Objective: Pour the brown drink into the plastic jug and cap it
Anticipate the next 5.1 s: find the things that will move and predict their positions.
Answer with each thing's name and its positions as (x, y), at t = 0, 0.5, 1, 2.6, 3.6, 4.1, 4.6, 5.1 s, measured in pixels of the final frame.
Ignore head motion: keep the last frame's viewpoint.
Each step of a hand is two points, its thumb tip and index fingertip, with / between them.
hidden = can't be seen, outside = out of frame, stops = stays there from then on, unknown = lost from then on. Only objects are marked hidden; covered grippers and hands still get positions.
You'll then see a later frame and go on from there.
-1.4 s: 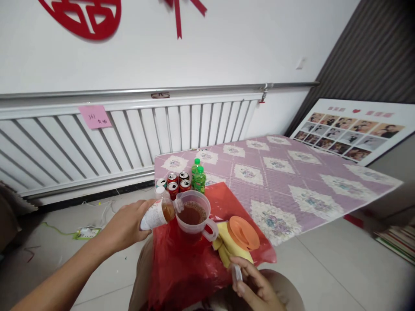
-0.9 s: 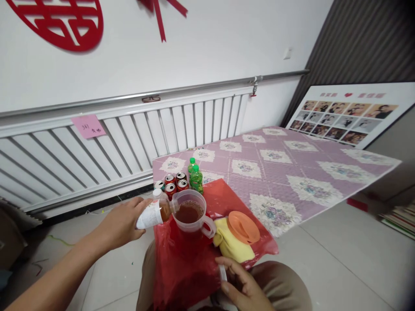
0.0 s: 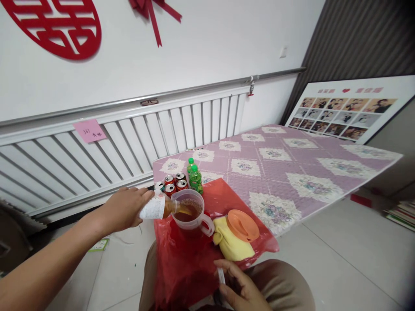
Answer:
clear drink bottle with white label: (156, 206) (164, 200) (170, 198) (170, 241) (169, 262) (141, 246) (170, 170) (194, 181)
translucent wide bottle cap: (221, 276) (219, 278) (218, 278) (197, 226) (177, 247) (159, 232) (186, 159) (200, 170)
left hand: (138, 216)/(152, 200) (150, 193)/(164, 189) (162, 191)/(175, 186) (169, 262)/(170, 228) (164, 281)/(162, 246) unknown
right hand: (219, 283)/(212, 264) (217, 285)/(209, 266) (216, 285)/(208, 266) (193, 228)/(192, 215) (177, 258)/(169, 241) (160, 242)/(151, 228) (180, 165)/(184, 154) (198, 175)/(197, 167)

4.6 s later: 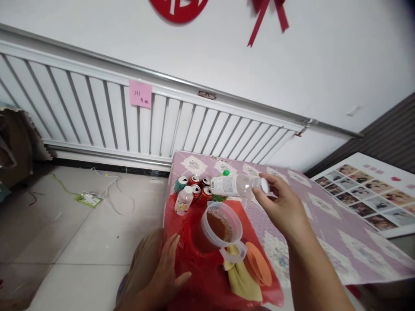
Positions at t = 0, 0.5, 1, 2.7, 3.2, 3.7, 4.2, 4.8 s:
clear drink bottle with white label: (235, 185) (232, 200) (224, 205) stops
translucent wide bottle cap: (264, 186) (245, 193) (232, 200) stops
orange jug lid: (258, 263) (258, 263) (258, 263) (267, 256) (278, 249) (249, 227) (222, 218) (223, 222)
left hand: (182, 270)/(178, 237) (183, 273)/(188, 244) (183, 269)/(187, 243) (186, 269)/(189, 246) (186, 270)/(185, 242) (186, 265)/(185, 236) (180, 265)/(179, 237) (180, 265)/(180, 236)
right hand: (252, 187)/(256, 176) (241, 197)/(242, 187) (231, 203)/(229, 197) (263, 261)/(269, 246) (309, 259)/(282, 241) (249, 242)/(249, 213) (220, 236)/(218, 211) (222, 244)/(220, 209)

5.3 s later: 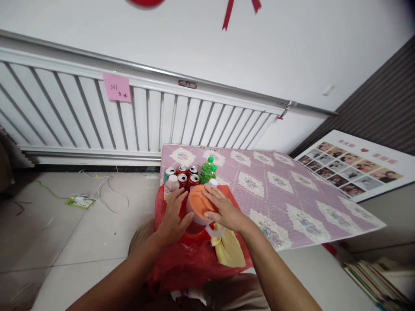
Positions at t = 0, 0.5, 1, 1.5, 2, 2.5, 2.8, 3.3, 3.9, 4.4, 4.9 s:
orange jug lid: (202, 202) (206, 204) (208, 203) (209, 205) (208, 205) (207, 205) (207, 205) (210, 206) (209, 206) (210, 206) (206, 203)
left hand: (190, 211)/(187, 192) (193, 203)/(198, 191) (216, 219)/(213, 203) (205, 210)/(213, 208) (209, 207)/(208, 202) (210, 198)/(207, 193) (212, 199)/(210, 196) (215, 204)/(208, 197) (207, 203)/(214, 202) (210, 204)/(223, 201) (198, 230)/(181, 193)
right hand: (202, 214)/(200, 192) (214, 201)/(211, 186) (226, 215)/(218, 212) (227, 216)/(219, 213) (227, 216)/(219, 214) (228, 215)/(219, 213) (228, 215)/(220, 213) (228, 216)/(220, 215) (228, 217)/(219, 214) (227, 216)/(219, 213) (220, 204)/(217, 194)

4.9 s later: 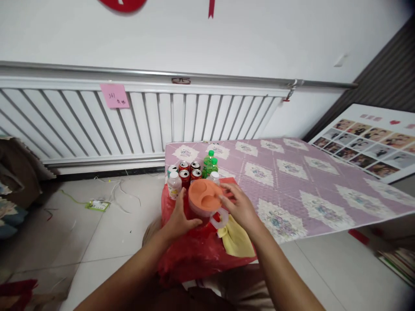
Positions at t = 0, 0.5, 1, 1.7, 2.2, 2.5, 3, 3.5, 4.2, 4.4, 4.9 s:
clear plastic jug: (200, 213) (202, 212) (203, 210) (210, 211) (206, 209) (208, 209) (209, 210) (211, 211) (208, 211) (206, 210) hidden
orange jug lid: (206, 195) (209, 196) (211, 198) (217, 202) (218, 202) (219, 201) (220, 203) (218, 202) (215, 202) (214, 202) (207, 198)
left hand: (201, 222)/(182, 189) (207, 219)/(189, 188) (209, 218)/(190, 189) (213, 224)/(194, 193) (206, 223)/(198, 186) (208, 223)/(198, 186) (212, 221)/(196, 187) (215, 222)/(194, 189) stops
right hand: (219, 196)/(216, 186) (202, 197)/(203, 196) (203, 192)/(206, 194) (203, 194)/(202, 194) (204, 194)/(207, 196) (204, 193)/(208, 196) (203, 193)/(208, 196) (201, 192)/(205, 195) (202, 193)/(204, 196) (202, 194)/(203, 194) (205, 191)/(204, 192)

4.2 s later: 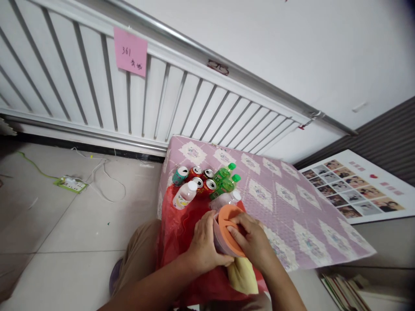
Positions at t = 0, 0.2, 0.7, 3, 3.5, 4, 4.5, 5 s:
clear plastic jug: (220, 236) (218, 234) hidden (211, 235) (211, 235) (214, 237) (206, 231) (209, 233)
orange jug lid: (232, 230) (229, 228) (221, 220) (218, 216) (218, 216) (219, 219) (218, 219) (223, 222)

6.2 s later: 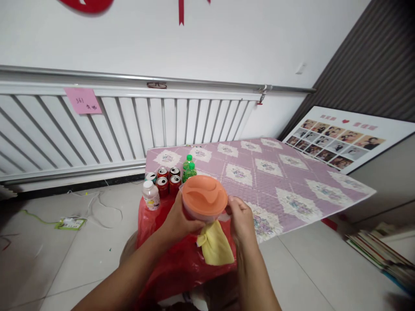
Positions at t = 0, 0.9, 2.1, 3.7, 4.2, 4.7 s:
clear plastic jug: (202, 212) (216, 202) (212, 200) stops
orange jug lid: (204, 195) (219, 186) stops
small bottle with yellow-white label: (151, 196) (151, 196) (180, 236) hidden (179, 223) (179, 222)
small white bottle cap: (148, 184) (148, 184) (187, 229) (181, 213) (200, 212) (229, 234)
left hand: (206, 221)/(192, 186) (208, 212)/(206, 190) (182, 241)/(184, 219) unknown
right hand: (228, 195)/(227, 206) (237, 195)/(235, 203) (178, 232)/(183, 224) (173, 216)/(181, 201) (195, 214)/(198, 200) (227, 234)/(228, 226)

